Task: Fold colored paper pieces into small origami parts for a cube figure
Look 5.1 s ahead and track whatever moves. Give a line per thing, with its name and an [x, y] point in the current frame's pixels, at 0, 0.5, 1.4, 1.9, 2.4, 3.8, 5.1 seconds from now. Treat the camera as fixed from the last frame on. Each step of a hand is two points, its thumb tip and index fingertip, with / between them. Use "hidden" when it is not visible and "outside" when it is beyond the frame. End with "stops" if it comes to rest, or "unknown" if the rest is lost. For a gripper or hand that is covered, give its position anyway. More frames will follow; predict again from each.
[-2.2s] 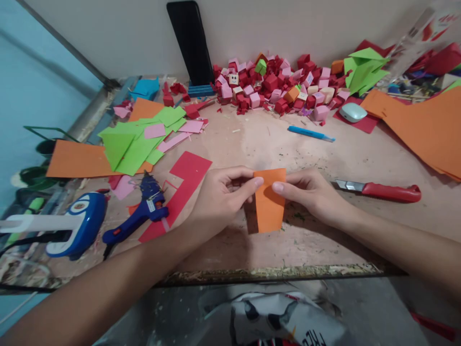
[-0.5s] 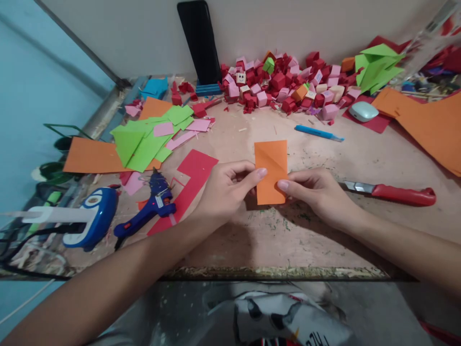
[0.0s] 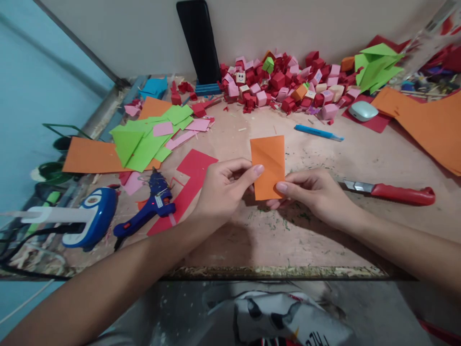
small creased orange paper square: [268, 168] [264, 164] [269, 169] [273, 173] [270, 174] [271, 177] [258, 167]
left hand: [266, 166]/[261, 181] [262, 162]/[257, 178] [270, 170]/[263, 186] [284, 189]/[272, 190] [275, 179]/[272, 187] [245, 162]/[247, 157] [248, 157]/[232, 137]
right hand: [271, 189]/[271, 201] [271, 189]/[271, 202] [277, 179]/[282, 187] [276, 182]/[273, 177] [276, 192]/[266, 177] [290, 171]/[283, 163] [294, 165]/[280, 166]

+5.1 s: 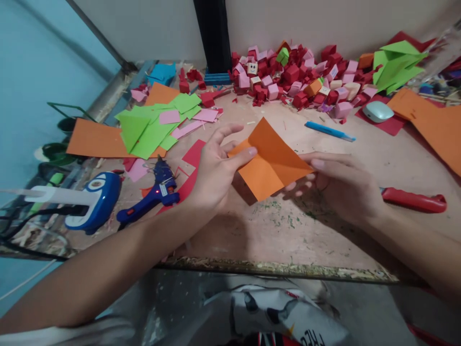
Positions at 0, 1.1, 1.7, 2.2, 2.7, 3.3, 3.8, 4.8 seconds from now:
small creased orange paper square: [269, 161] [260, 163] [260, 166] [267, 166] [280, 173] [283, 179] [277, 184] [275, 179]
left hand: [258, 150]/[243, 129] [254, 151]/[245, 133] [254, 153]/[248, 138] [261, 154]/[255, 141] [277, 169]/[274, 155] [280, 188]/[290, 168] [278, 190]/[283, 179] [274, 183]/[282, 172]
right hand: [307, 161]/[292, 161] [294, 183]/[287, 161] [296, 181]/[285, 160] [287, 187]/[281, 159] [288, 188]/[283, 186] [278, 194]/[287, 196] [276, 207]/[278, 202] [283, 183]/[289, 195]

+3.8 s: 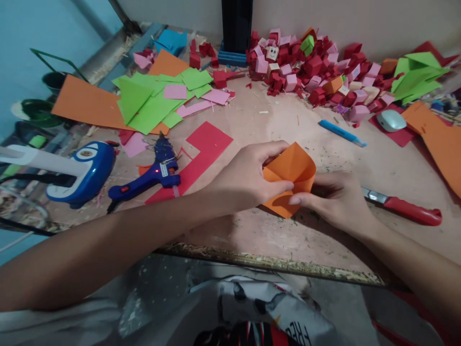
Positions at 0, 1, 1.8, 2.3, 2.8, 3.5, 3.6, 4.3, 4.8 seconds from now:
small creased orange paper square: [290, 179] [289, 173] [286, 177] [285, 181] [286, 171] [283, 160] [283, 159] [281, 156] [280, 154]
left hand: [291, 185]/[298, 174] [288, 177]/[298, 167] [291, 186]/[285, 192] [289, 189]/[288, 192] [292, 179]/[284, 184] [292, 167]/[286, 169] [291, 167]/[285, 168] [292, 166]/[287, 163] [292, 163]/[285, 162]
right hand: [288, 202]/[288, 197] [297, 179]/[299, 191] [295, 179]/[298, 189] [304, 173]/[302, 182] [301, 175]/[299, 186] [305, 173]/[301, 182] [303, 174]/[300, 181] [300, 172]/[300, 182] [300, 173]/[301, 185]

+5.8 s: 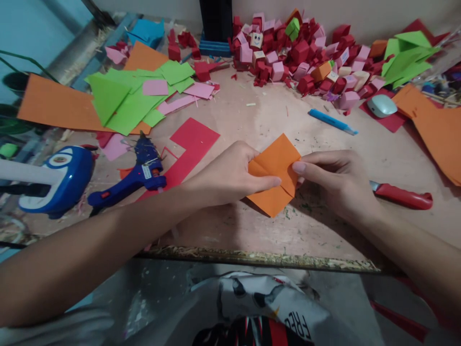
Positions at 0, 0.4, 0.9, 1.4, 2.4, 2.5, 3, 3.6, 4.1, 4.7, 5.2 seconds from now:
small creased orange paper square: [274, 175] [273, 168] [274, 163] [271, 152] [274, 133] [270, 138] [274, 140] [292, 136] [280, 129] [275, 124] [282, 143]
left hand: [282, 182]/[281, 183] [278, 175]/[272, 180] [278, 172]/[268, 179] [277, 161]/[268, 166] [289, 165]/[281, 155] [287, 164]/[279, 156] [287, 170]/[284, 157] [281, 151]/[270, 154] [278, 145]/[266, 155] [273, 140]/[264, 148] [290, 166]/[281, 168]
right hand: [290, 167]/[292, 177] [294, 162]/[293, 171] [291, 165]/[291, 178] [283, 171]/[285, 180] [295, 166]/[293, 179] [293, 169]/[291, 182] [290, 178]/[285, 187] [291, 169]/[294, 177] [312, 149]/[299, 168] [309, 161]/[298, 155] [301, 163]/[290, 168]

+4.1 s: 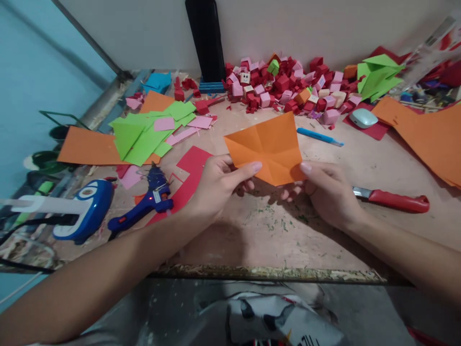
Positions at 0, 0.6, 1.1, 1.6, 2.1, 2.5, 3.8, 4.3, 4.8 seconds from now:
small creased orange paper square: [266, 152] [260, 149] [269, 164] [270, 172] [269, 173] [268, 171] [266, 169] [262, 161] [261, 160]
left hand: [265, 166]/[258, 174] [260, 162]/[255, 168] [276, 183]/[271, 185] [278, 186]/[280, 183] [277, 186]/[279, 184] [278, 184]/[277, 182] [273, 179]/[267, 178] [266, 169]/[262, 171] [265, 165]/[260, 170]
right hand: [294, 166]/[286, 184] [292, 177]/[283, 172] [287, 179]/[279, 184] [277, 187]/[278, 196] [275, 189]/[279, 198] [278, 186]/[284, 201] [271, 197]/[273, 198] [279, 184]/[277, 192] [276, 180]/[278, 192]

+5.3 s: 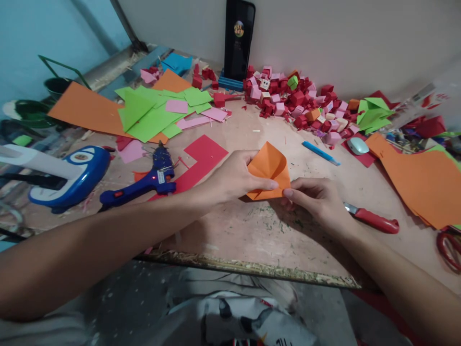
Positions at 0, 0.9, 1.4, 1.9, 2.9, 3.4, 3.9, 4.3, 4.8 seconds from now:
small creased orange paper square: [269, 174] [270, 174] [273, 181] [274, 186] [271, 171] [271, 172] [270, 177] [264, 215] [268, 196]
left hand: [281, 186]/[274, 172] [280, 183]/[275, 172] [280, 189]/[279, 180] [279, 197]/[283, 187] [280, 181]/[273, 173] [282, 181]/[272, 175] [284, 177]/[276, 168] [285, 193]/[283, 196] [283, 178]/[279, 184]
right hand: [279, 195]/[284, 202] [283, 188]/[283, 197] [286, 184]/[285, 195] [288, 183]/[287, 193] [278, 194]/[280, 201] [279, 195]/[278, 198] [290, 182]/[290, 193] [278, 205]/[288, 216] [280, 192]/[280, 200]

